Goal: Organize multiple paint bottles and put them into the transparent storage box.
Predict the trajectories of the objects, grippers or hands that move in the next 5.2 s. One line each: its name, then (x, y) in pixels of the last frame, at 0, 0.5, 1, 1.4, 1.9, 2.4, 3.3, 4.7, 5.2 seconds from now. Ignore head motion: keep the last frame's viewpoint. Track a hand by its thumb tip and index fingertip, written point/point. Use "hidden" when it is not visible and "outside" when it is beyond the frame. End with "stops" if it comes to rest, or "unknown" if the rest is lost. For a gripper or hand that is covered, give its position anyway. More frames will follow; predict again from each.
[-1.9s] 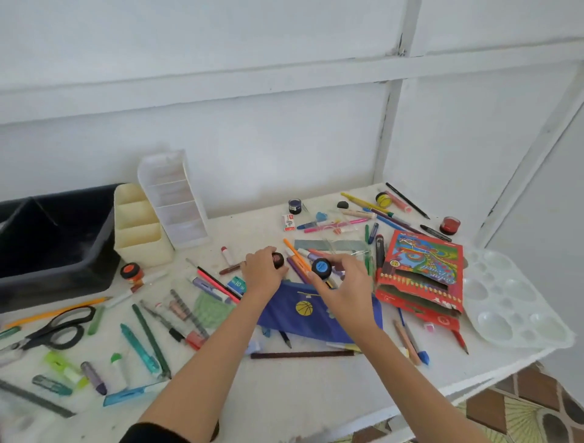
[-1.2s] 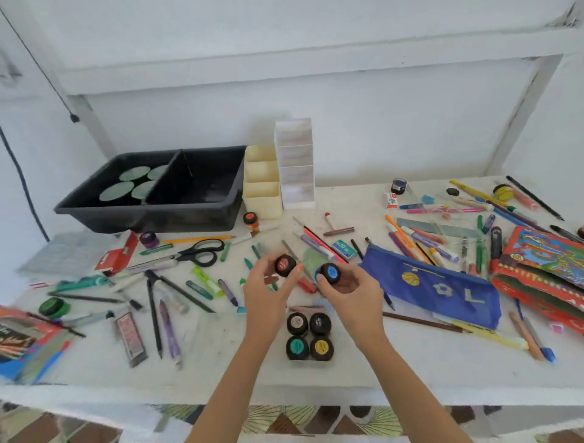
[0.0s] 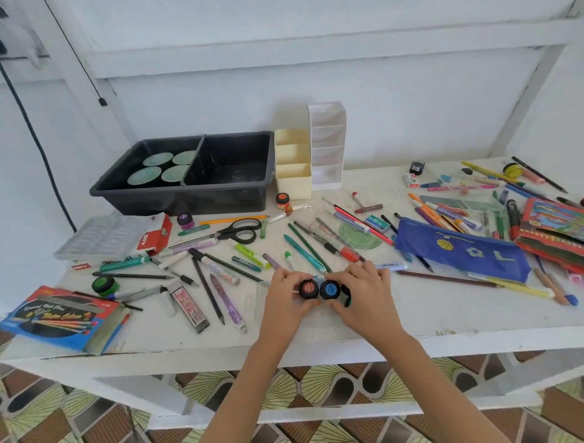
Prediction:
purple paint bottle: (185, 220) (185, 220) (185, 220) (185, 220) (185, 221) (193, 217) (302, 302) (310, 310) (311, 308)
orange paint bottle: (283, 200) (283, 200) (283, 200) (283, 200) (282, 199) (281, 196) (335, 297) (333, 306) (338, 305)
left hand: (320, 297)/(313, 276) (312, 288)/(307, 285) (270, 272)/(279, 261) (215, 233)/(214, 226) (195, 219)/(180, 214) (205, 210)/(196, 213) (321, 316)/(312, 286) (318, 306)/(317, 292) (244, 299)/(246, 289)
right hand: (329, 303)/(328, 280) (330, 288)/(324, 273) (313, 262)/(311, 248) (273, 223)/(271, 213) (275, 199)/(281, 191) (277, 204)/(284, 195) (323, 307)/(325, 284) (324, 309)/(326, 293) (321, 304)/(327, 293)

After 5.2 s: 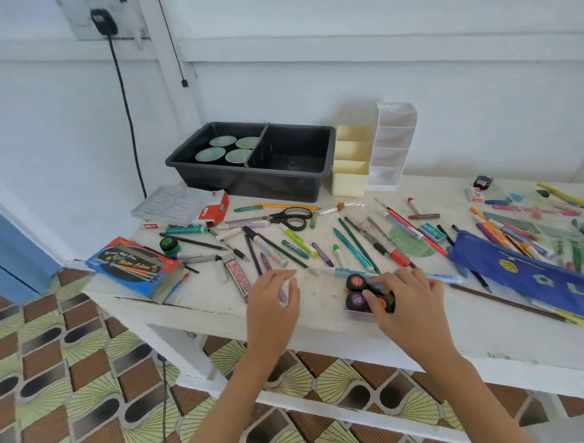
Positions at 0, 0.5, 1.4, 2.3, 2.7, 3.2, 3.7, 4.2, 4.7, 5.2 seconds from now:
green paint bottle: (170, 245) (170, 245) (193, 228) (347, 257) (333, 282) stops
dark blue paint bottle: (483, 183) (483, 183) (483, 183) (483, 183) (483, 183) (483, 183) (483, 183) (483, 183) (481, 181) (472, 173)
left hand: (294, 279)/(295, 271) (221, 267)/(209, 255) (218, 264)/(214, 257) (347, 305)/(334, 258) (340, 316)/(331, 265) (339, 318)/(330, 268) (353, 254)/(359, 238) (486, 214)/(504, 209) (496, 181)/(497, 169) (493, 171)/(488, 158)
right hand: (366, 299)/(373, 289) (232, 241)/(225, 242) (189, 235)/(192, 222) (341, 264)/(345, 249) (332, 297)/(331, 276) (344, 282)/(338, 274) (371, 263)/(367, 248) (506, 230)/(494, 225) (570, 194)/(562, 189) outside

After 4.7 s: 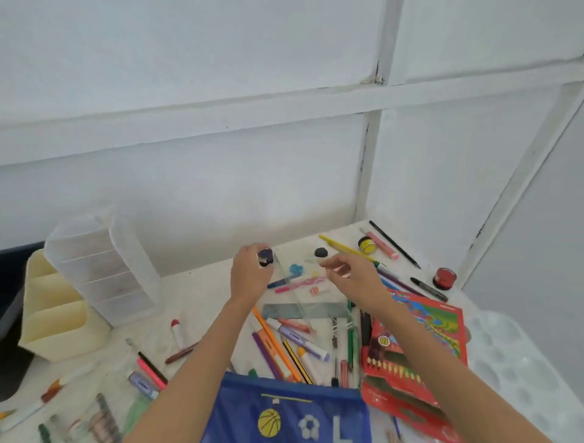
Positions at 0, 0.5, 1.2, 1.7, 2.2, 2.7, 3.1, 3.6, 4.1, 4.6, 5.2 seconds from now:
dark blue paint bottle: (265, 257) (261, 243) (262, 264) (101, 411) outside outside outside outside outside outside outside
yellow paint bottle: (367, 245) (362, 241) (314, 260) (170, 400) outside outside outside outside outside hidden hidden
left hand: (270, 264)/(268, 246) (270, 244)/(263, 229) (267, 257)/(267, 250) (106, 416)/(93, 391) outside outside outside outside outside outside (386, 397)/(388, 368)
right hand: (329, 270)/(321, 266) (359, 240)/(360, 229) (305, 260)/(310, 251) (153, 414)/(161, 385) outside outside outside outside outside outside outside

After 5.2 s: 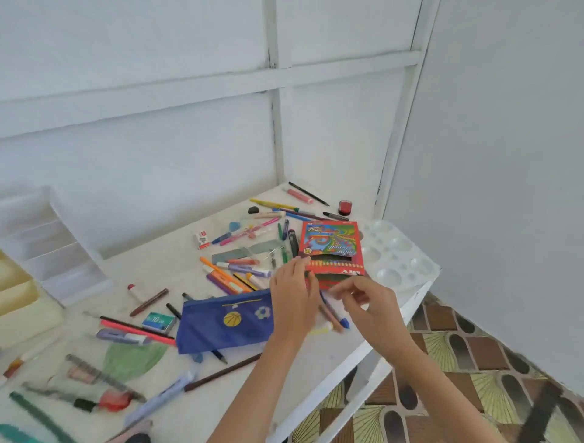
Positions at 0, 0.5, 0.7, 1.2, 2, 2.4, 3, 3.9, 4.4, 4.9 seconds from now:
red paint bottle: (345, 207) (347, 207) (345, 209) (322, 202) (137, 342) outside outside outside stops
left hand: (310, 272)/(310, 258) (326, 267)/(320, 252) (326, 265)/(319, 251) (320, 251)/(316, 242) (45, 417)/(59, 392) outside outside outside outside outside
right hand: (344, 294)/(332, 296) (354, 210)/(354, 205) (337, 212)/(350, 206) (317, 203)/(321, 197) (115, 367)/(134, 339) outside outside outside outside outside

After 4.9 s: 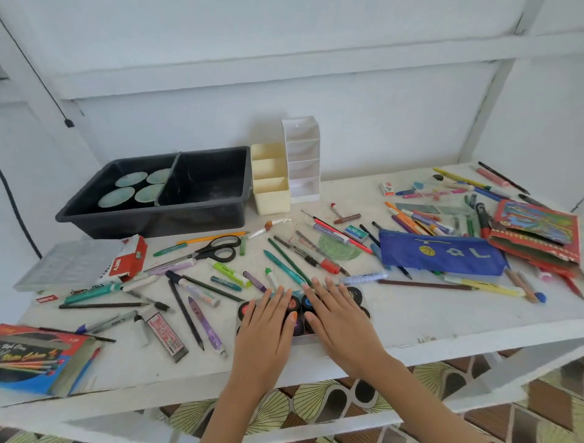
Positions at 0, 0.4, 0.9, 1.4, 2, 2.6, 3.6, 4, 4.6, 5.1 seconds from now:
light blue paint bottle: (292, 302) (292, 302) (292, 302) (292, 302) (292, 302) (292, 302) (292, 302) (292, 302) (292, 302) (312, 301)
transparent box lid: (427, 206) (427, 206) (427, 206) (431, 199) (411, 182) (336, 230) (303, 310) stops
left hand: (292, 313)/(290, 290) (338, 243)/(340, 237) (396, 175)/(397, 173) (415, 167)/(411, 163) (369, 165)/(367, 167) (290, 213)/(282, 214) (274, 333)/(237, 296) (275, 334)/(236, 299) (277, 334)/(244, 305) (276, 337)/(238, 301)
right hand: (305, 309)/(305, 289) (384, 257)/(376, 241) (448, 217)/(460, 210) (440, 222)/(467, 210) (440, 197)/(451, 176) (370, 245)/(384, 212) (336, 330)/(347, 279) (337, 331)/(350, 283) (342, 333)/(351, 289) (342, 335)/(378, 289)

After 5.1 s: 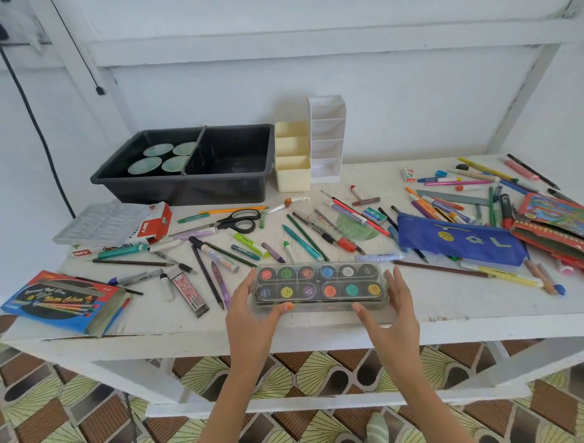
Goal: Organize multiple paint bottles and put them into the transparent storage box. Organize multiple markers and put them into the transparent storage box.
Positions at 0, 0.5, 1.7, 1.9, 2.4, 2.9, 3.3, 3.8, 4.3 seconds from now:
brown paint bottle: (307, 273) (306, 272) (369, 182) (374, 161) (374, 152) (380, 159) stops
light blue paint bottle: (328, 272) (327, 272) (388, 182) (391, 159) (387, 150) (393, 158) stops
purple paint bottle: (308, 291) (307, 291) (372, 197) (380, 173) (380, 163) stops
orange paint bottle: (329, 291) (330, 291) (393, 198) (398, 171) (394, 161) (394, 166) stops
green paint bottle: (286, 273) (286, 273) (349, 181) (358, 161) (361, 153) (367, 160) stops
dark blue paint bottle: (265, 293) (265, 292) (330, 197) (343, 178) (350, 170) (354, 174) (354, 172) stops
yellow paint bottle: (287, 292) (286, 292) (352, 196) (362, 175) (367, 165) stops
red paint bottle: (266, 274) (267, 273) (331, 179) (342, 162) (347, 155) (353, 163) stops
transparent storage box: (318, 290) (319, 290) (378, 199) (384, 175) (382, 163) (385, 169) stops
transparent box lid: (318, 281) (319, 281) (381, 189) (387, 166) (384, 156) (387, 162) stops
left hand: (291, 303)/(257, 267) (291, 303)/(263, 266) (366, 209)/(326, 166) (377, 182)/(343, 150) (382, 169)/(359, 147) (377, 176)/(367, 162) (363, 178)/(360, 158) (318, 190)/(324, 182) (303, 202)/(298, 195)
right hand: (354, 307)/(393, 267) (354, 306)/(378, 270) (406, 217)/(425, 179) (409, 190)/(419, 154) (402, 178)/(403, 150) (407, 177)/(414, 154) (409, 179)/(412, 157) (384, 196)/(379, 185) (371, 232)/(368, 221)

